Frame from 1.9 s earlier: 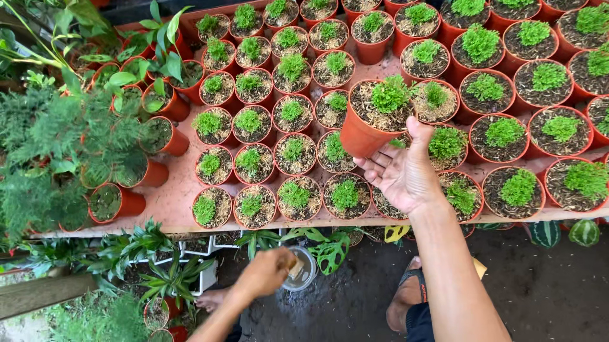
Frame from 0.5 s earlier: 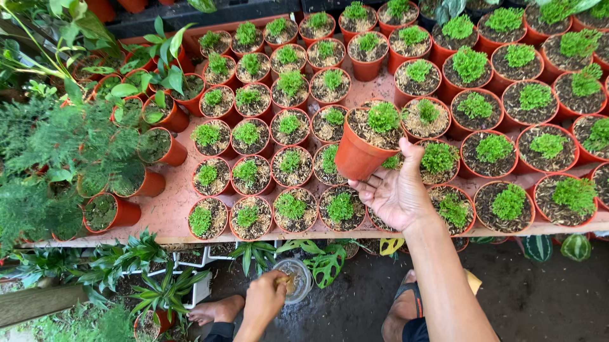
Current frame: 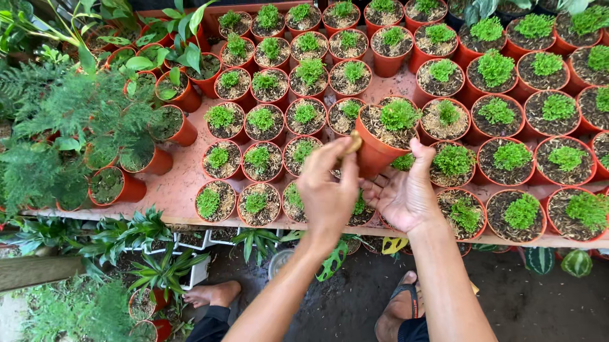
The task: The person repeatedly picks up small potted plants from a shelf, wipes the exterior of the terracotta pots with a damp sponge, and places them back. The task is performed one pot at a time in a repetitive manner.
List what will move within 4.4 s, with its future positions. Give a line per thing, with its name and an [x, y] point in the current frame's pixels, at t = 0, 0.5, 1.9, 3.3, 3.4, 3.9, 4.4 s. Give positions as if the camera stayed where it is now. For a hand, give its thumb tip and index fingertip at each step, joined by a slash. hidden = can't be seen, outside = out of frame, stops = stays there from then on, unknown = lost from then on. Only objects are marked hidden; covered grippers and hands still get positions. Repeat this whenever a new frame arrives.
orange pot with small green plant: [384, 138] [393, 134] [408, 133] [400, 139] [399, 139] [401, 143] [414, 143]
small yellow sponge: [353, 143] [366, 126] [381, 154] [395, 134] [373, 114] [381, 115] [395, 136]
left hand: [351, 155]/[347, 138] [366, 149]/[366, 136] [353, 161]/[368, 150] [367, 134]/[381, 123] [354, 122]/[369, 104] [359, 128]/[373, 109] [372, 165]/[385, 143]
right hand: [424, 134]/[367, 156] [434, 137]/[369, 155] [462, 135]/[385, 153] [452, 132]/[381, 154] [454, 133]/[379, 151] [458, 137]/[387, 147] [462, 135]/[394, 139]

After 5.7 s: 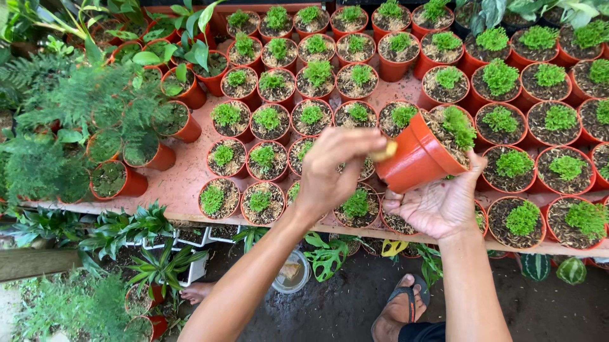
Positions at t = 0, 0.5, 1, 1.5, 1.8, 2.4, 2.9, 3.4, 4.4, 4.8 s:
orange pot with small green plant: [422, 149] [421, 153] [425, 153] [431, 151] [421, 154] [420, 144] [425, 143] [422, 144] [403, 143] [397, 152]
small yellow sponge: [384, 151] [371, 178] [378, 131] [425, 174] [399, 130] [400, 136] [420, 146] [437, 182] [377, 160] [357, 153]
left hand: [364, 153]/[384, 145] [349, 171]/[371, 168] [371, 145]/[378, 125] [397, 178]/[411, 165] [388, 136]/[397, 119] [390, 156]/[397, 138] [408, 170]/[421, 154] [407, 189]/[428, 177] [366, 136]/[370, 131] [365, 134]/[369, 141]
right hand: [480, 145]/[404, 150] [480, 145]/[407, 150] [480, 144]/[409, 146] [485, 144]/[414, 142] [477, 145]/[403, 149] [468, 147]/[393, 164] [464, 152]/[404, 164] [464, 152]/[414, 171] [454, 161]/[393, 160] [441, 157]/[387, 171]

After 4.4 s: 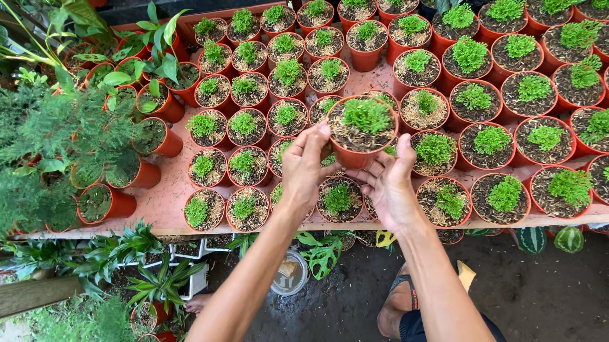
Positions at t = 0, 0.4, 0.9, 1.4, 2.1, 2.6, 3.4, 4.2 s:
orange pot with small green plant: [362, 131] [357, 141] [364, 141] [372, 130] [372, 130] [369, 135] [379, 129] [383, 126]
small yellow sponge: [338, 152] [319, 148] [349, 161] [388, 178] [339, 117] [336, 108] [356, 151] [377, 157]
left hand: [324, 130]/[330, 124] [323, 128]/[330, 134] [330, 136]/[338, 122] [363, 183]/[372, 171] [339, 137]/[336, 118] [328, 118]/[331, 101] [348, 172]/[358, 154] [366, 189]/[377, 168]
right hand: [408, 143]/[358, 149] [396, 140]/[355, 161] [401, 137]/[358, 160] [419, 129]/[376, 159] [412, 131]/[360, 156] [414, 132]/[354, 157] [412, 136]/[370, 155] [410, 136]/[373, 153]

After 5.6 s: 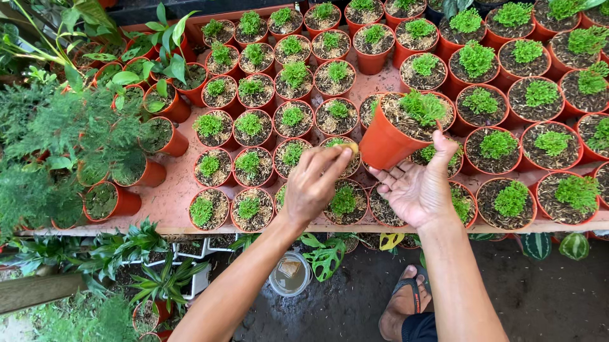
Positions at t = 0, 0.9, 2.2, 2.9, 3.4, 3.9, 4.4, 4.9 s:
orange pot with small green plant: [398, 130] [388, 134] [393, 129] [394, 128] [397, 126] [391, 128] [377, 131] [367, 144]
small yellow sponge: [349, 149] [341, 132] [400, 158] [400, 155] [359, 143] hidden hidden hidden
left hand: [343, 165]/[354, 151] [332, 143]/[337, 125] [385, 171]/[390, 153] [394, 168]/[394, 153] [359, 159]/[354, 143] [355, 138]/[356, 124] [345, 136]/[344, 126] [334, 135]/[339, 130]
right hand: [449, 132]/[384, 153] [441, 132]/[376, 153] [436, 136]/[393, 156] [427, 136]/[387, 153] [418, 143]/[390, 150] [398, 150]/[388, 150] [385, 153]/[380, 153] [412, 141]/[370, 165]

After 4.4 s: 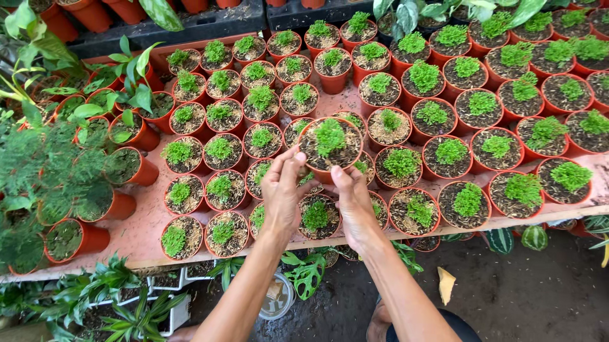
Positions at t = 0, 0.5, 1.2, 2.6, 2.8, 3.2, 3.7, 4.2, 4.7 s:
orange pot with small green plant: [330, 149] [323, 162] [338, 154] [342, 147] [345, 150] [348, 150] [346, 148] stops
small yellow sponge: hidden hidden [306, 153] [326, 159] [329, 172] [320, 165] [324, 163] [336, 175] [334, 184]
left hand: [300, 156]/[301, 147] [290, 156]/[296, 151] [309, 170]/[305, 150] [327, 176]/[322, 161] [327, 186]/[325, 172] [315, 177]/[315, 167] [307, 178]/[315, 166] [317, 192]/[326, 176] [328, 200]/[337, 183]
right hand: [337, 169]/[337, 169] [360, 157]/[330, 181] [366, 155]/[333, 179] [366, 158]/[335, 170] [369, 154]/[338, 171] [369, 156]/[337, 171] [373, 154]/[333, 172] [376, 152]/[340, 173] [373, 152]/[342, 170]

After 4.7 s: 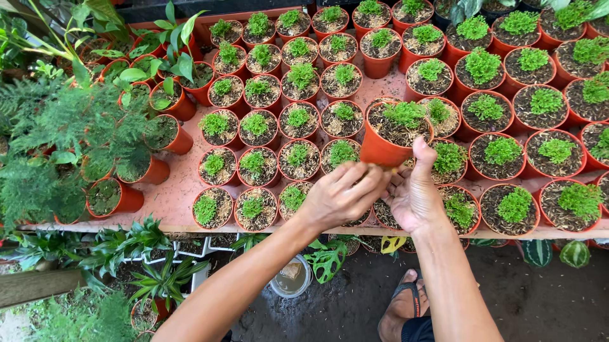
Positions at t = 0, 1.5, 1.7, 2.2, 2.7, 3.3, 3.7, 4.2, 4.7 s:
orange pot with small green plant: [394, 133] [395, 137] [393, 138] [392, 137] [387, 137] [371, 140] [369, 152] [379, 142] [390, 133]
small yellow sponge: [381, 171] [347, 144] [359, 134] [397, 181] [372, 170] [346, 159] [331, 153] [346, 139] [369, 144]
left hand: [372, 187]/[385, 170] [340, 161]/[340, 147] [358, 151]/[357, 135] [380, 193]/[389, 180] [346, 143]/[353, 129] [336, 138]/[341, 126] [336, 136]/[344, 129] [344, 156]/[341, 136] [374, 164]/[375, 144]
right hand: [427, 141]/[385, 158] [450, 141]/[383, 157] [433, 139]/[375, 159] [425, 148]/[380, 155] [401, 154]/[376, 153] [407, 148]/[368, 163] [412, 146]/[365, 168] [422, 141]/[369, 165] [429, 145]/[378, 157]

